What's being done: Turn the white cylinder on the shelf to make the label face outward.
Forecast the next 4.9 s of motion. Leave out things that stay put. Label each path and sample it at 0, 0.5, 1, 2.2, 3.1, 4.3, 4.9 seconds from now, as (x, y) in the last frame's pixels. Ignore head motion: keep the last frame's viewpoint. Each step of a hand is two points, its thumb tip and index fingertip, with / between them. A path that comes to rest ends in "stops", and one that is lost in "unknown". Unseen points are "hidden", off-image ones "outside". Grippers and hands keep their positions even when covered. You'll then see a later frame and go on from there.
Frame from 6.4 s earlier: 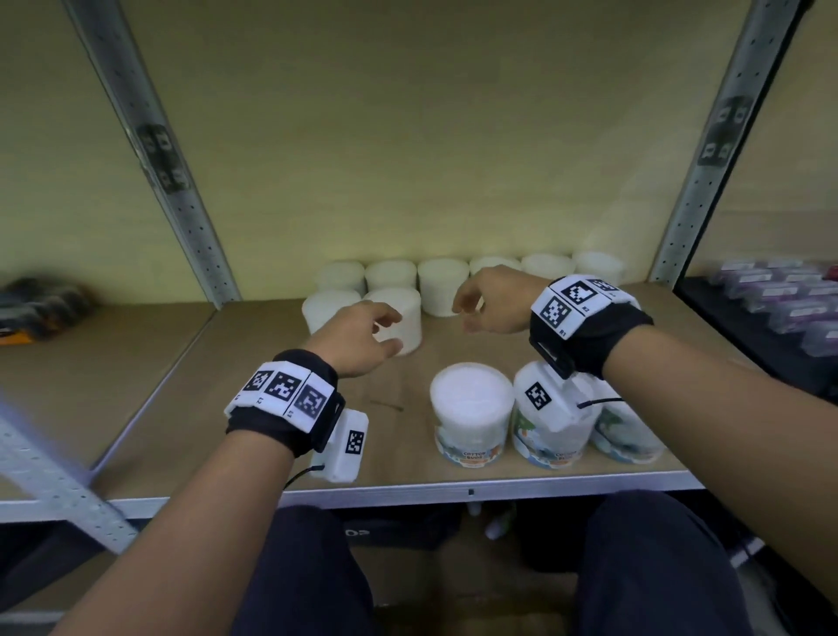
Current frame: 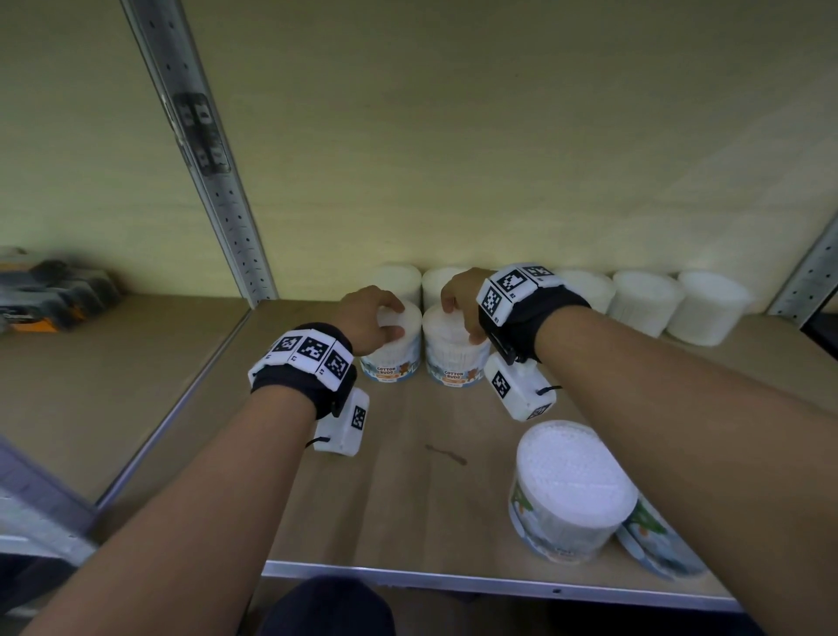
white cylindrical cotton swab tub: (392, 345) (385, 362) (361, 426) (359, 504) hidden hidden hidden
white cylindrical cotton swab tub: hidden hidden (442, 427) (459, 491) (336, 438) hidden hidden
left hand: (402, 330)/(400, 306) (395, 348)/(395, 322) (376, 406)/(377, 376) (386, 463)/(387, 429) (675, 291)/(658, 268) (672, 296)/(649, 279) (671, 296)/(648, 278)

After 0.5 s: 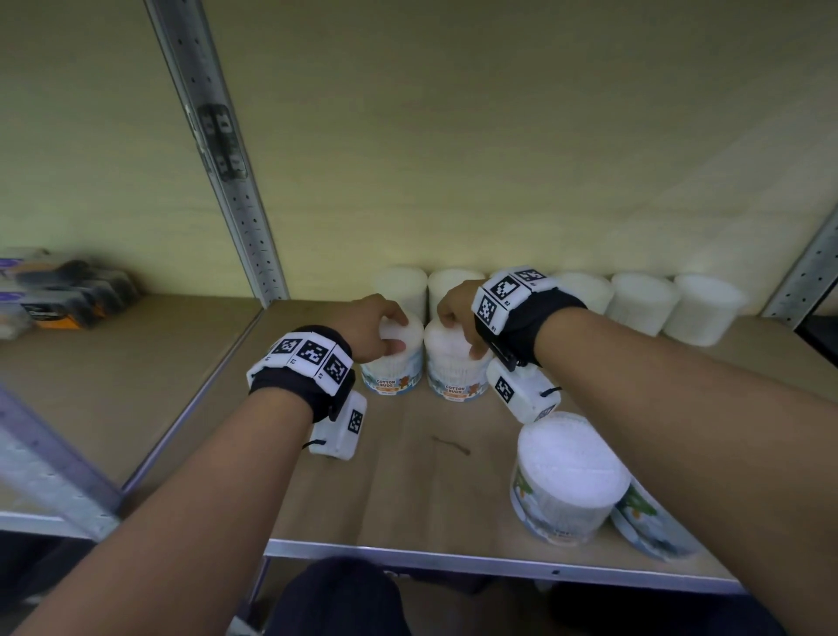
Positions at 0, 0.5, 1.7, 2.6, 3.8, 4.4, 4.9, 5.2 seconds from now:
white cylindrical cotton swab tub: (393, 358) (371, 416) (370, 486) hidden hidden hidden hidden hidden
white cylindrical cotton swab tub: hidden (448, 418) (463, 476) (348, 425) hidden hidden hidden hidden
left hand: (403, 344)/(402, 320) (385, 397)/(386, 370) (397, 448)/(397, 417) (668, 291)/(652, 270) (667, 297)/(646, 282) stops

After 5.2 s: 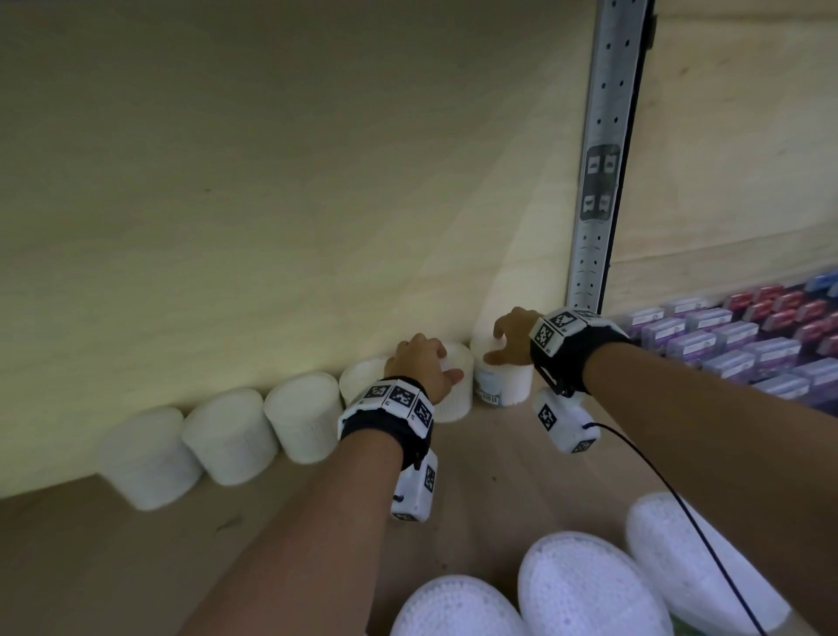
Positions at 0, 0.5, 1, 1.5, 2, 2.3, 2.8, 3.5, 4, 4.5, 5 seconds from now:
left hand: (460, 369)/(441, 352) (460, 367)/(441, 352) (460, 368)/(442, 352) (459, 368)/(442, 352) (459, 369)/(442, 353) (459, 368)/(441, 353) (459, 370)/(443, 354) (465, 362)/(435, 348) (436, 373)/(461, 351) (462, 362)/(437, 350) (436, 359)/(442, 340)
right hand: (481, 353)/(499, 329) (515, 355)/(491, 336) (481, 350)/(508, 331) (508, 349)/(498, 337) (516, 346)/(494, 332) (490, 355)/(500, 328) (499, 358)/(493, 329) stops

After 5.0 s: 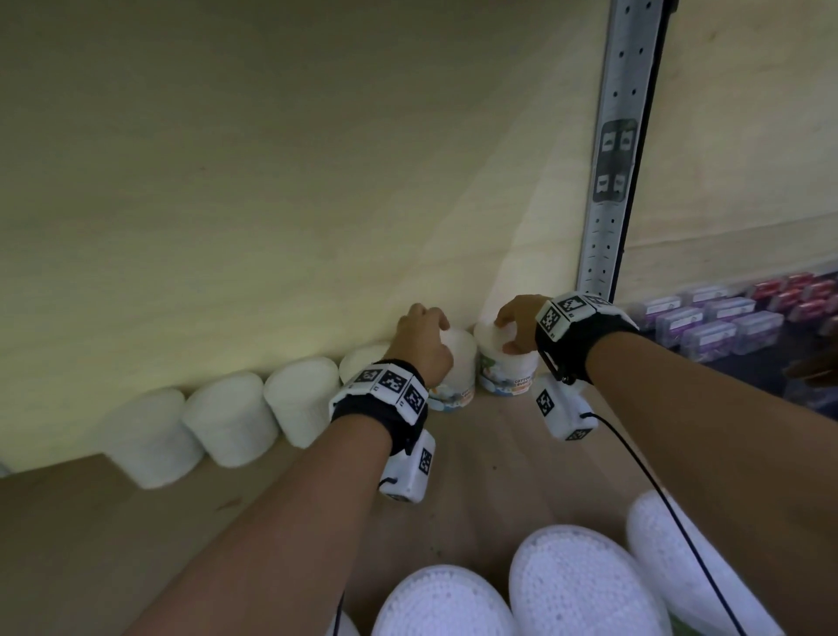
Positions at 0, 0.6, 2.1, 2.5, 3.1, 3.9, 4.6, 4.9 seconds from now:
white cylindrical cotton swab tub: (507, 361) (506, 361) (578, 449) (592, 459) (608, 465) (591, 500) hidden hidden
white cylindrical cotton swab tub: (450, 372) (452, 372) (497, 466) (511, 478) (509, 482) (514, 497) stops
white cylindrical cotton swab tub: (360, 366) (360, 366) (360, 366) (360, 366) (360, 366) (360, 366) (374, 391) (374, 392)
left hand: (438, 346)/(445, 326) (458, 351)/(439, 334) (528, 463)/(501, 422) (537, 499)/(515, 453) (538, 480)/(513, 440) (325, 395)/(316, 369) (312, 390)/(305, 369) (312, 390)/(305, 369)
right hand: (505, 343)/(502, 316) (505, 346)/(501, 318) (581, 431)/(585, 402) (595, 461)/(600, 418) (584, 444)/(582, 403) (396, 376)/(401, 356) (363, 378)/(380, 350) (385, 371)/(369, 349)

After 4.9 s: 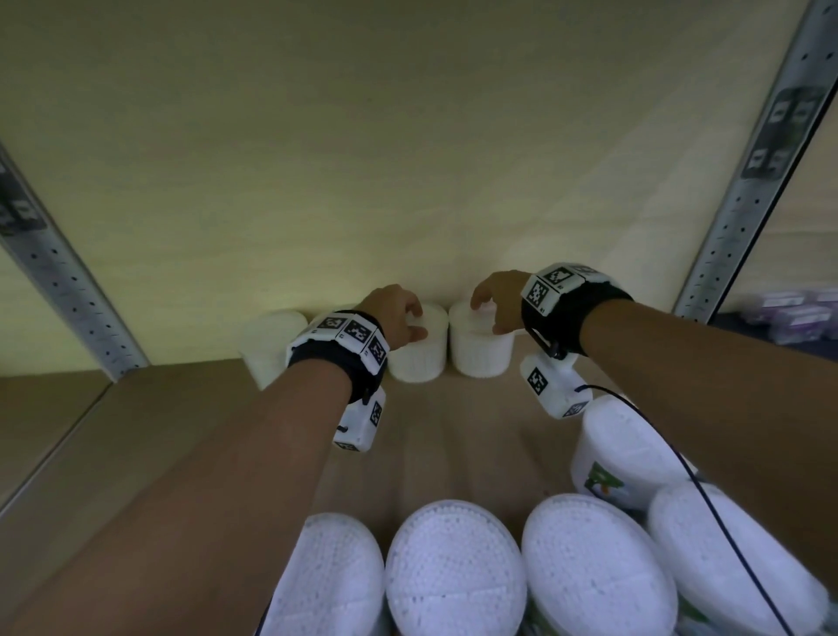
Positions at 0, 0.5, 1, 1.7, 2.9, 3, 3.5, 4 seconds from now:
right hand: (495, 322)/(476, 301) (464, 321)/(490, 304) (495, 314)/(469, 302) (477, 323)/(482, 301) (486, 319)/(474, 290) (484, 315)/(474, 288) (482, 328)/(468, 295) (487, 320)/(473, 300)

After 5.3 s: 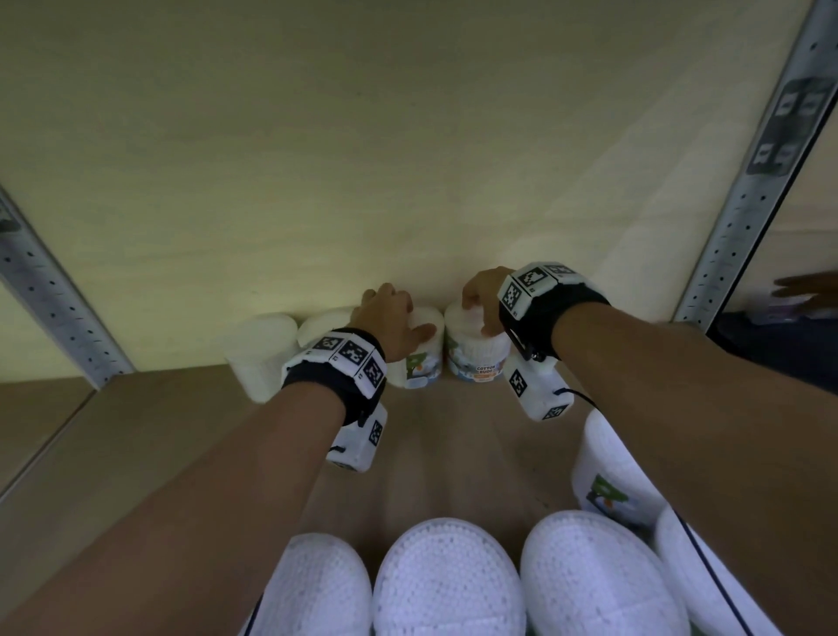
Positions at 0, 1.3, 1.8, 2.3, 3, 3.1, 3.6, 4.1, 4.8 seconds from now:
white cylindrical cotton swab tub: (477, 346) (476, 345) (489, 386) (507, 445) (527, 476) stops
white cylindrical cotton swab tub: (415, 351) (413, 351) (418, 384) (424, 453) (439, 477) (438, 479) (424, 480) stops
white cylindrical cotton swab tub: (323, 328) (323, 328) (323, 328) (323, 328) (323, 328) (323, 328) (323, 328) (323, 328) (328, 357)
left hand: (432, 325)/(408, 311) (425, 333)/(416, 309) (431, 375)/(423, 343) (442, 453)/(431, 413) (451, 504)/(442, 443) (452, 504)/(443, 444) (391, 436)/(382, 398) (268, 357)/(262, 327) (269, 350)/(263, 330)

